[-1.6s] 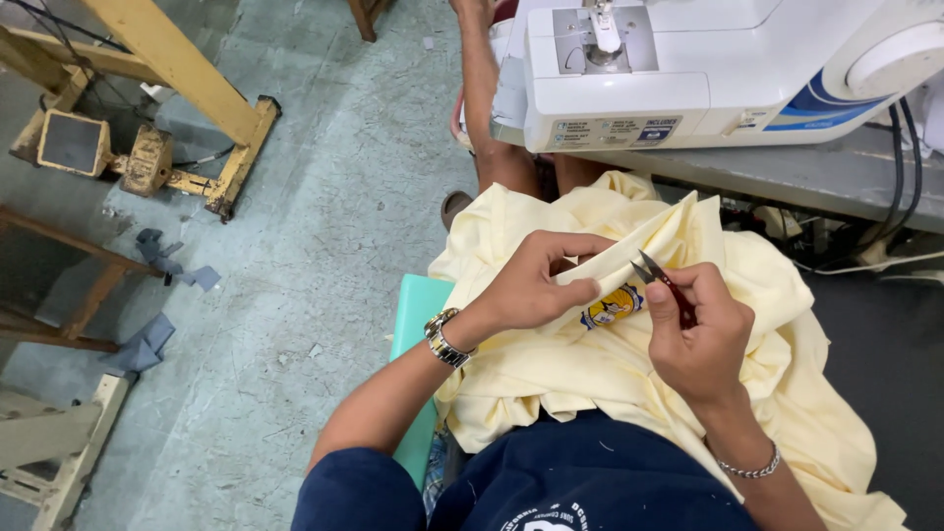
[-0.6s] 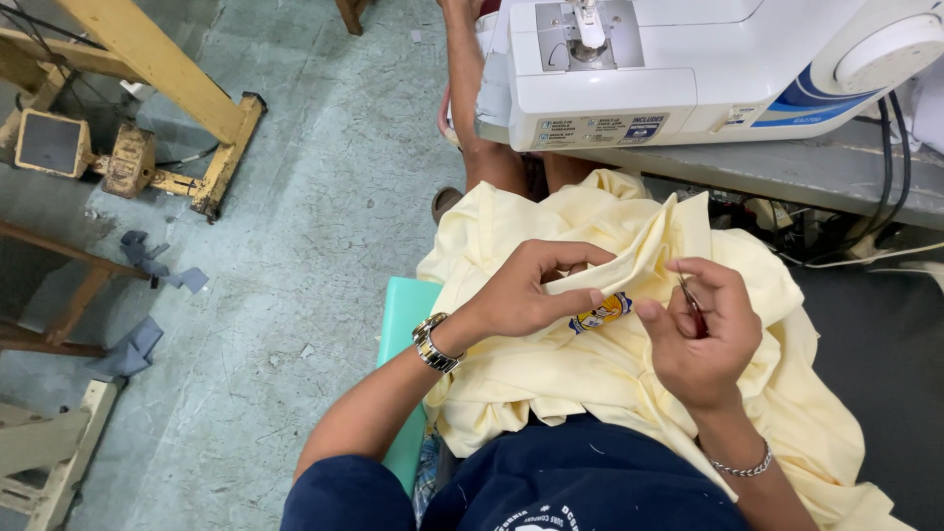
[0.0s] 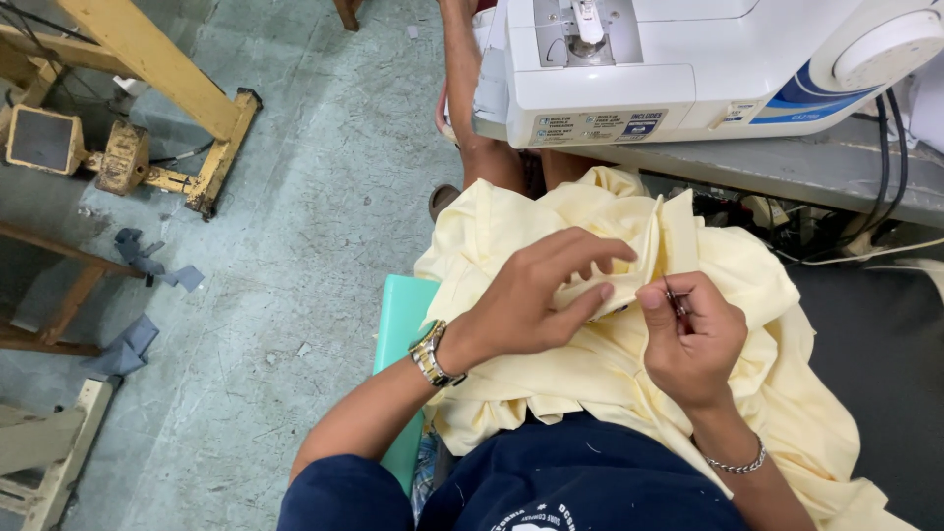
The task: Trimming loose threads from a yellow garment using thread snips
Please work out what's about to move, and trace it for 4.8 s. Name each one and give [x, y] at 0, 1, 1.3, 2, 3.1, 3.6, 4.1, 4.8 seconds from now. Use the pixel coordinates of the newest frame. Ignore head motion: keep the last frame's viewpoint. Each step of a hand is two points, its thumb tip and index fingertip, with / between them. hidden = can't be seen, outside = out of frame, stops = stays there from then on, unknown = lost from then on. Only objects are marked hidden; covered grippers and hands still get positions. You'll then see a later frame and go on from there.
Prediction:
red thread snips: [676, 305] [649, 303] [653, 304] [750, 286] [834, 395] [717, 349] [637, 318] [628, 310]
pale yellow garment: [608, 336] [598, 335] [599, 334] [606, 319] [689, 322] [652, 320] [598, 325] [604, 322]
left hand: [608, 283]/[635, 245] [599, 276]/[599, 285] [593, 277]/[593, 289] [455, 193]/[461, 161] [695, 218]/[656, 233] [620, 248]/[591, 270] [589, 250]/[588, 248] [595, 259]/[603, 252]
right hand: [650, 284]/[646, 295] [628, 302]/[642, 295] [633, 304]/[643, 296] [673, 282]/[731, 294] [827, 440]/[787, 402] [676, 318]/[602, 322] [642, 296]/[626, 331] [649, 290]/[584, 293]

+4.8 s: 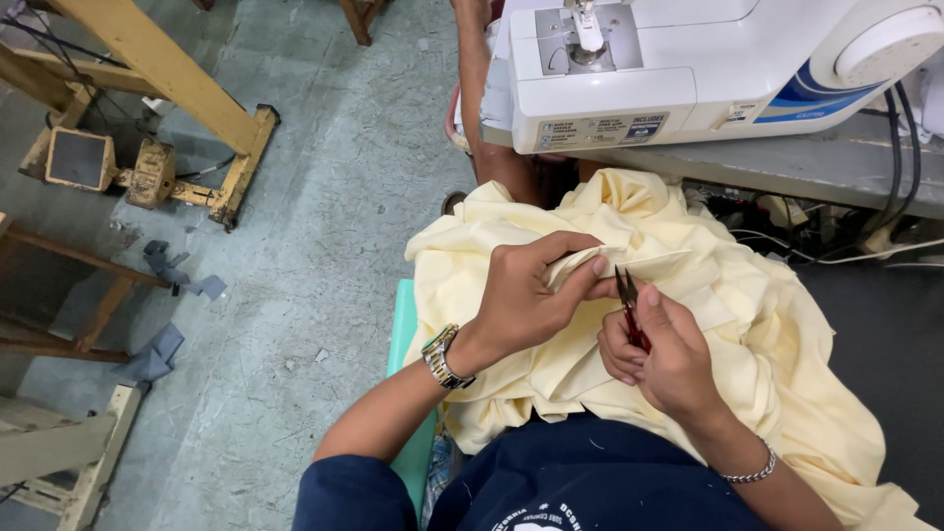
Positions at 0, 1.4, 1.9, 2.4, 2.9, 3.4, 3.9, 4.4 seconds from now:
pale yellow garment: [605, 317] [617, 318] [619, 313] [628, 308] [621, 311] [615, 312] stops
left hand: [595, 256]/[602, 249] [596, 271]/[610, 262] [609, 288]/[625, 273] [608, 271]/[625, 258] [612, 256]/[614, 258] [610, 256]/[612, 261] [603, 262]/[609, 251] [598, 265]/[602, 253]
right hand: [650, 287]/[587, 291] [632, 281]/[588, 296] [639, 286]/[605, 315] [641, 277]/[612, 326] [643, 276]/[602, 309] [635, 273]/[607, 312] stops

